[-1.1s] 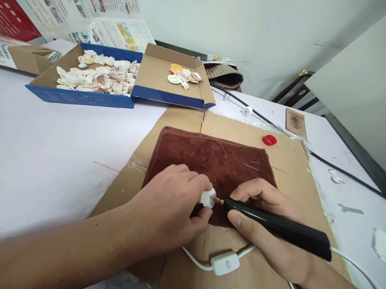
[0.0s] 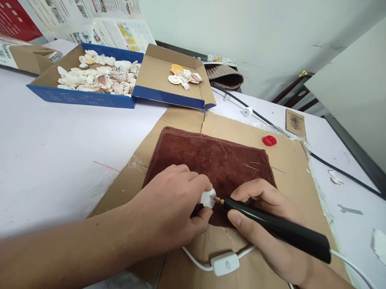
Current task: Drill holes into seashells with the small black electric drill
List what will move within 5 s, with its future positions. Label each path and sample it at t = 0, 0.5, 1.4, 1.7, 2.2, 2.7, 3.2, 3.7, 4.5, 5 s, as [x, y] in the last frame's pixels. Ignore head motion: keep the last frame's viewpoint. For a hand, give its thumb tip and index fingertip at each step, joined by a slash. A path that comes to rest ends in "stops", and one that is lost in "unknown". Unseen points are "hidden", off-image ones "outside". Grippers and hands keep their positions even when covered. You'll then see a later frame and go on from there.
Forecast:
small black electric drill: [274, 226] [293, 227] [277, 225] [276, 224] [275, 224] [275, 224] [275, 224] [274, 222] [271, 222] [270, 222]
left hand: [199, 200]/[200, 205] [200, 199]/[199, 205] [201, 199]/[204, 201] [201, 199]/[204, 202] [201, 200]/[201, 204] [200, 199]/[201, 204] [202, 200]/[201, 204] [199, 200]/[207, 199] stops
right hand: [229, 207]/[234, 207] [238, 201]/[247, 200] [232, 204]/[236, 206] [231, 204]/[237, 208] [231, 203]/[237, 208] [232, 203]/[237, 208] [233, 201]/[239, 207] [233, 202]/[237, 208] [230, 203]/[235, 208] [229, 201]/[234, 208]

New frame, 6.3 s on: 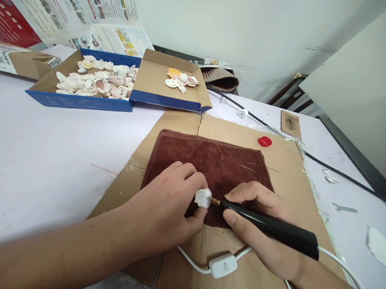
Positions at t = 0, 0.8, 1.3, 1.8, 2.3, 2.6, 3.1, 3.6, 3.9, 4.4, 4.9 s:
small black electric drill: [266, 223] [266, 223] [266, 223] [281, 230] [269, 224] stops
right hand: [225, 204]/[232, 208] [225, 204]/[231, 209] [226, 205]/[232, 209] [235, 205]/[244, 211] [227, 205]/[236, 211] [227, 205]/[233, 210] stops

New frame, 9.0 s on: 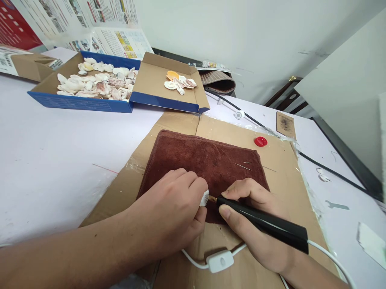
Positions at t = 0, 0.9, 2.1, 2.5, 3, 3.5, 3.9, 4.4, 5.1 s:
small black electric drill: [260, 219] [257, 214] [254, 209] [253, 209] [253, 209] [253, 208] [252, 209] [253, 209] [299, 211]
left hand: [198, 197]/[199, 205] [194, 199]/[200, 203] [191, 202]/[195, 204] stops
right hand: [223, 201]/[231, 207] [221, 200]/[232, 207] [219, 196]/[229, 205] [221, 195]/[229, 205] [221, 195]/[228, 206] [220, 195]/[229, 206] [221, 195]/[228, 206] [220, 195]/[229, 205] [243, 189]/[251, 181]

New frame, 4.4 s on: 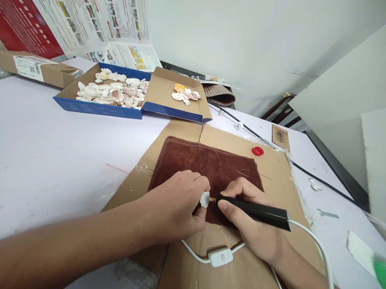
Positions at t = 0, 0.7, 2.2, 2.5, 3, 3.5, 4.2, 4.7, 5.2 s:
small black electric drill: [250, 210] [288, 210] [249, 201] stops
right hand: [222, 197]/[229, 207] [242, 191]/[249, 185] [220, 193]/[221, 201] [220, 193]/[221, 202] [219, 193]/[220, 202] stops

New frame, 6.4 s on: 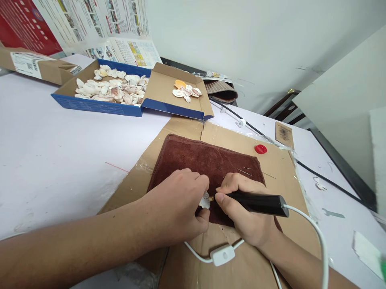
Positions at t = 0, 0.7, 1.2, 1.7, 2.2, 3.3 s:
small black electric drill: [251, 202] [251, 202] [251, 202] [269, 182] [270, 187] [257, 201]
right hand: [219, 192]/[226, 206] [218, 191]/[223, 205] [218, 190]/[223, 204] [251, 174]/[256, 184] [249, 180]/[251, 187] [223, 193]/[228, 201]

